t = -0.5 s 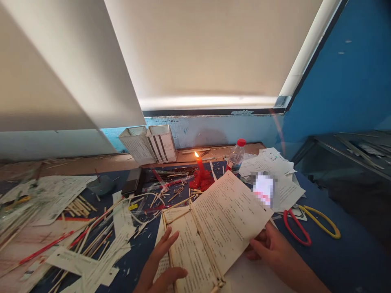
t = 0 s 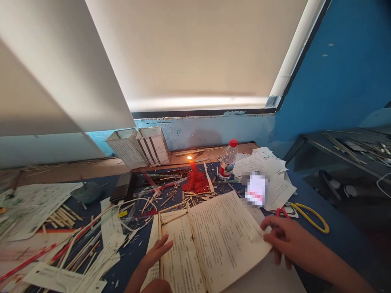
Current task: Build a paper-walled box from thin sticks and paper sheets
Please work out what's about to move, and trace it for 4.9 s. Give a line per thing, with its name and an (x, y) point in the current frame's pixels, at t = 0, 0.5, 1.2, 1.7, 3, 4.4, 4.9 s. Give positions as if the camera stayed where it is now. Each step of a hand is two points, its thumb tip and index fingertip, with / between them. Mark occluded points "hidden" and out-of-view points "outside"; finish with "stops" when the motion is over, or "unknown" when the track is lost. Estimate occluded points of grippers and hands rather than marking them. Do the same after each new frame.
stick box frame with printed paper attached: (206, 248) (209, 248) (210, 249) (209, 254) (190, 227) stops
short translucent glue stick: hidden hidden hidden hidden (198, 171) (192, 179) (180, 190)
right hand: (262, 236)/(260, 232) (256, 210)/(254, 212) (221, 189)/(213, 182) (211, 179)/(211, 179) (195, 175)/(197, 173) (193, 178)/(196, 181) (181, 192)/(184, 192)

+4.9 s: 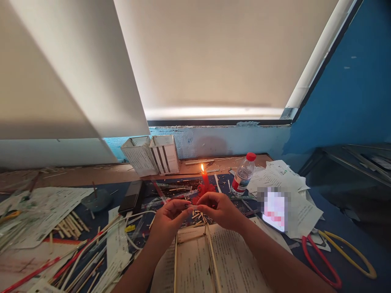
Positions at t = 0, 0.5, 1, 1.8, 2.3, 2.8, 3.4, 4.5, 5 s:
short translucent glue stick: (194, 207) (213, 183) (209, 164) (208, 167) stops
left hand: (192, 209)/(189, 205) (190, 207)/(189, 205) (188, 205)/(188, 209) stops
right hand: (196, 209)/(198, 209) (215, 183)/(217, 184) (211, 166)/(211, 165) (212, 168)/(211, 168) (212, 168)/(211, 168) (212, 166)/(212, 169) (212, 167)/(212, 168) (212, 166)/(214, 169) (213, 165)/(215, 169)

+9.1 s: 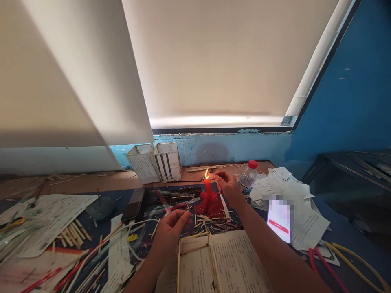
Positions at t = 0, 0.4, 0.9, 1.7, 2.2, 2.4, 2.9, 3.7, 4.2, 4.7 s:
stick box frame with printed paper attached: (217, 265) (217, 265) (217, 265) (217, 265) (217, 265) (217, 265) (217, 265) outside outside outside
short translucent glue stick: (212, 177) (211, 176) (211, 176) (212, 175) (218, 180) (221, 182) (214, 244) outside outside outside
left hand: (191, 212)/(191, 218) (191, 213)/(191, 218) (192, 213)/(191, 218) (190, 212)/(191, 217) (186, 209)/(187, 214) (183, 213)/(187, 217) outside/(164, 277) outside/(174, 282) outside/(173, 288) outside

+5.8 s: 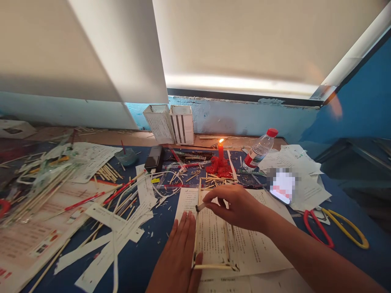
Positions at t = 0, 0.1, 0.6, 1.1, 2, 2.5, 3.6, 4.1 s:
short translucent glue stick: (201, 206) (201, 208) (197, 250) (200, 221) (203, 189) (203, 203) (202, 216) (206, 178)
right hand: (209, 208)/(206, 209) (210, 209)/(206, 210) (211, 251)/(203, 254) (210, 222)/(204, 224) (212, 191)/(206, 194) (213, 203)/(206, 206) (214, 215)/(206, 219) (213, 180)/(211, 182)

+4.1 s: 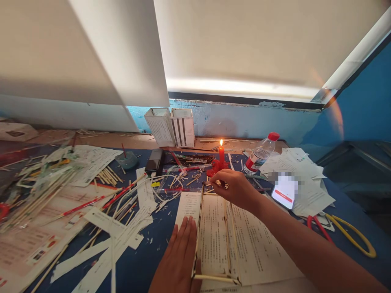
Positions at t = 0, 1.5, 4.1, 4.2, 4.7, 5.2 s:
stick box frame with printed paper attached: (228, 238) (232, 244) (246, 245) (245, 240) (238, 247) (245, 232)
short translucent glue stick: (207, 183) (212, 234) hidden hidden hidden hidden
right hand: (214, 185)/(212, 187) (227, 232)/(220, 232) (262, 212)/(251, 182) (256, 211)/(245, 182) (224, 221)/(210, 198) (246, 186)/(237, 168)

